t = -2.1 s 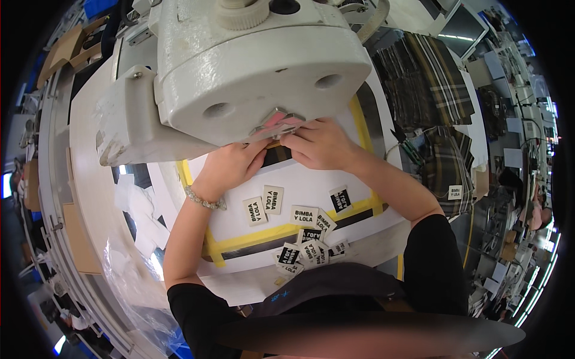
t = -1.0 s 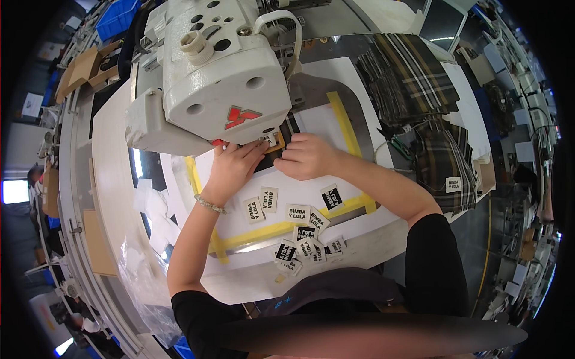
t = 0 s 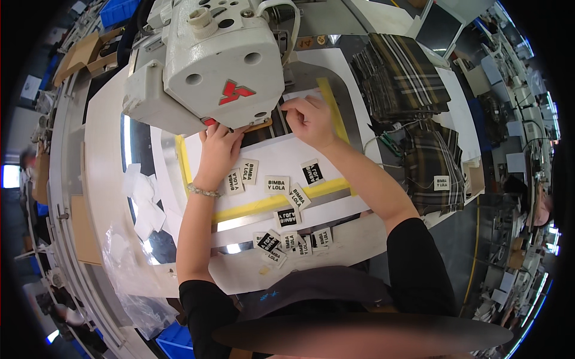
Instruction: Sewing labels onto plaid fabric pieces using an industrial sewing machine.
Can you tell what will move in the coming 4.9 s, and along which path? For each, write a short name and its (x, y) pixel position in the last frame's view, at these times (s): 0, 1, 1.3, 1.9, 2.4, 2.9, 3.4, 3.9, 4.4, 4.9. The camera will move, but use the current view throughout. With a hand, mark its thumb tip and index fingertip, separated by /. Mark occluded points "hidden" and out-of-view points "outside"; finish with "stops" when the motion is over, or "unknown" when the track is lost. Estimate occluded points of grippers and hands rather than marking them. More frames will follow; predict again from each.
plaid fabric piece with label: (265, 131) (272, 127) (274, 128) (271, 128) (272, 128) (264, 131) (257, 135) (250, 161) (272, 235) (269, 243)
green-handled thread snips: (390, 144) (390, 144) (390, 144) (390, 144) (383, 135) (404, 160) (320, 144) (325, 154) (292, 175) hidden
left hand: (241, 136)/(243, 126) (243, 152)/(247, 141) (241, 152)/(244, 146) (250, 160)/(257, 144) (250, 158)/(256, 146) (260, 165)/(265, 153) (266, 162)/(272, 153) (270, 193)/(276, 187) (292, 277)/(296, 274) (277, 292)/(280, 289)
right hand: (291, 109)/(286, 111) (316, 114)/(310, 113) (314, 116)/(309, 113) (313, 145)/(312, 135) (382, 145)/(391, 134) (395, 159)/(402, 157) (319, 148)/(312, 128) (318, 158)/(318, 149) (298, 178)/(286, 159) (282, 162)/(266, 154)

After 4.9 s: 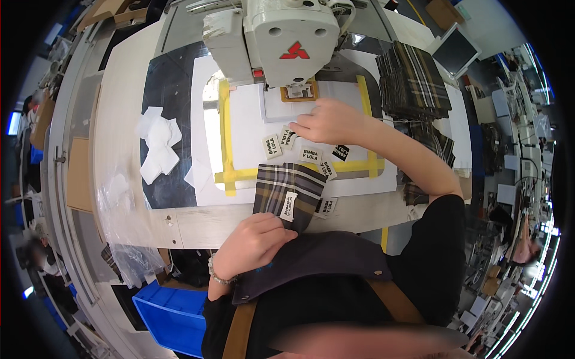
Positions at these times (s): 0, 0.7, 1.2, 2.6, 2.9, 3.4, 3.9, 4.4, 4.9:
plaid fabric piece with label: (288, 195) (288, 197) (260, 179) (264, 202) (263, 196) (262, 192) (263, 189) (260, 184) (265, 180)
green-handled thread snips: hidden hidden (365, 129) (375, 145) stops
left hand: (287, 243)/(291, 239) (271, 242)/(281, 237) (219, 201)/(217, 195) (252, 227)/(230, 206) (251, 225)/(229, 197) (250, 219)/(226, 187) (253, 216)/(224, 177) (252, 213)/(222, 174) (250, 198)/(216, 159)
right hand: (307, 131)/(295, 121) (298, 133)/(298, 131) (363, 137)/(364, 123) (289, 201)/(276, 193) (292, 193)/(278, 182) (307, 176)/(285, 181) (308, 170)/(287, 173) (306, 167)/(285, 172) (302, 174)/(284, 173)

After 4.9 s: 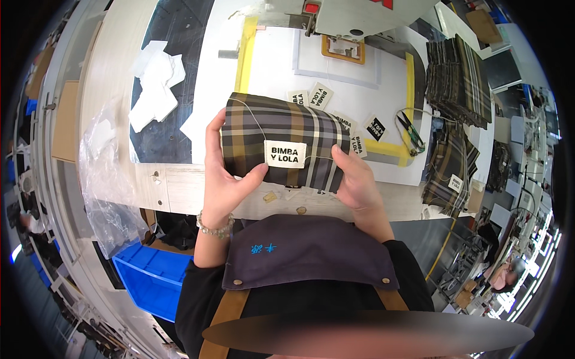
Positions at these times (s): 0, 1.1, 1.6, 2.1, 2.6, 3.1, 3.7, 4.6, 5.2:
plaid fabric piece with label: (285, 144) (283, 147) (277, 155) (278, 163) (285, 163) (298, 159) (299, 191) (459, 162) (449, 164)
left hand: (263, 164)/(226, 108) (264, 167)/(242, 116) (260, 176)/(235, 124) (244, 163)/(200, 139) (273, 173)/(299, 172) (287, 156)/(317, 155) (288, 190)/(322, 185) (277, 178)/(286, 155) (248, 179)/(252, 145)
right hand: (332, 145)/(308, 139) (333, 143)/(310, 147) (329, 144)/(305, 148) (327, 149)/(306, 153) (330, 134)/(300, 144) (344, 131)/(313, 138) (346, 167)/(317, 166) (469, 179)/(473, 166) (471, 196)/(477, 192)

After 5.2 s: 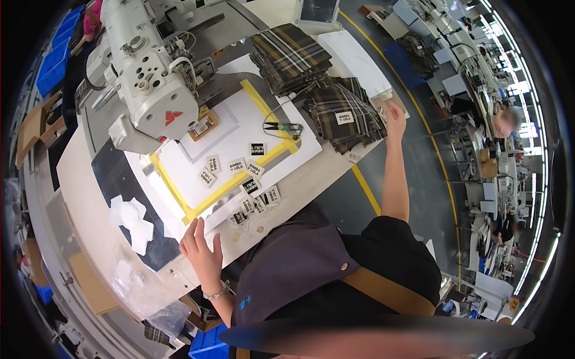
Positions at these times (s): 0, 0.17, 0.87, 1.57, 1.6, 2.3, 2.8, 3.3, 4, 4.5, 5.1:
clear plastic bag of white squares: (146, 296) (146, 296) (146, 296) (146, 296) (146, 296) (141, 300) (153, 298) (159, 287) (161, 273) (148, 271) (152, 270)
left hand: (214, 236)/(198, 219) (215, 230)/(202, 211) (186, 242)/(175, 236) (225, 290)/(220, 288) (227, 291)/(222, 289) (176, 301)/(158, 303) (137, 269)/(123, 281) (136, 271)/(126, 279) (150, 266)/(136, 267) (144, 266)/(131, 276) (156, 249)/(142, 268)
right hand: (383, 110)/(387, 102) (385, 115)/(391, 104) (274, 161)/(274, 140) (275, 144)/(272, 129) (274, 144)/(272, 128) (180, 310)/(156, 319) (182, 331)/(170, 338) (139, 275)/(126, 262) (122, 258)/(124, 255) (120, 245)/(120, 226) (122, 269)/(111, 257)

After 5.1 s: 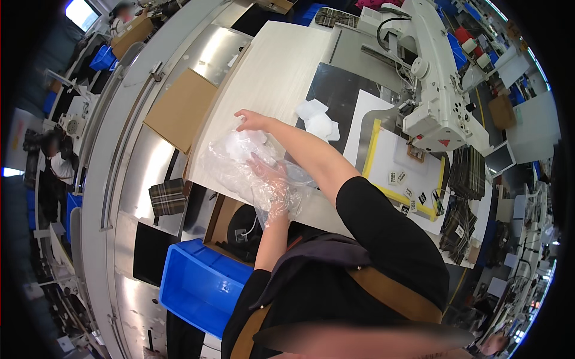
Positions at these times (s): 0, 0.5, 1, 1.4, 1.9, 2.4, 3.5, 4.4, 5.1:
clear plastic bag of white squares: (252, 166) (248, 162) (256, 161) (265, 149) stops
left hand: (281, 160)/(249, 155) (303, 184)/(274, 166) (289, 174)/(278, 161) (266, 129)/(265, 130) (319, 180)/(322, 157) (338, 207)/(344, 187) (300, 211)/(311, 199) (349, 210)/(358, 194) (328, 168)/(328, 155)
right hand: (235, 133)/(232, 115) (288, 119)/(285, 112) (384, 264)/(384, 260) (331, 297)/(330, 295) (359, 270)/(358, 268) (355, 277)/(356, 281) (391, 238)/(390, 243) (388, 247)/(388, 248) (394, 253)/(393, 251)

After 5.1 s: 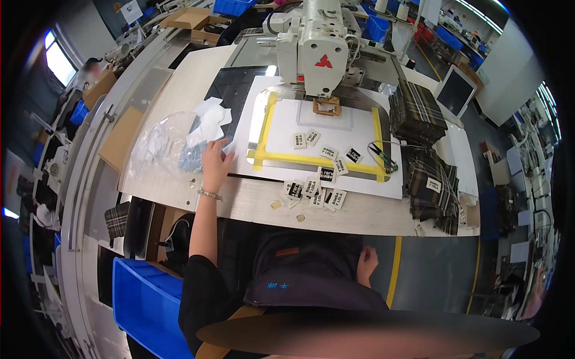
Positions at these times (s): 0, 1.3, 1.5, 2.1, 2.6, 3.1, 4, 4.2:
white backing square: (228, 149) (318, 155) (319, 160) (322, 168) (326, 167) (326, 166) (329, 161) (329, 162)
left hand: (234, 155)/(230, 142) (317, 159)/(316, 145) (318, 163)/(318, 151) (309, 172)/(313, 162) (312, 171)/(315, 161) (311, 170)/(316, 160) (315, 176)/(318, 156) (315, 176)/(318, 155)
right hand: (365, 250)/(365, 249) (325, 160)/(326, 159) (321, 165)/(326, 167) (326, 169)/(331, 174) (329, 166)/(334, 172) (329, 166)/(333, 173) (333, 160)/(331, 165) (333, 161)/(332, 166)

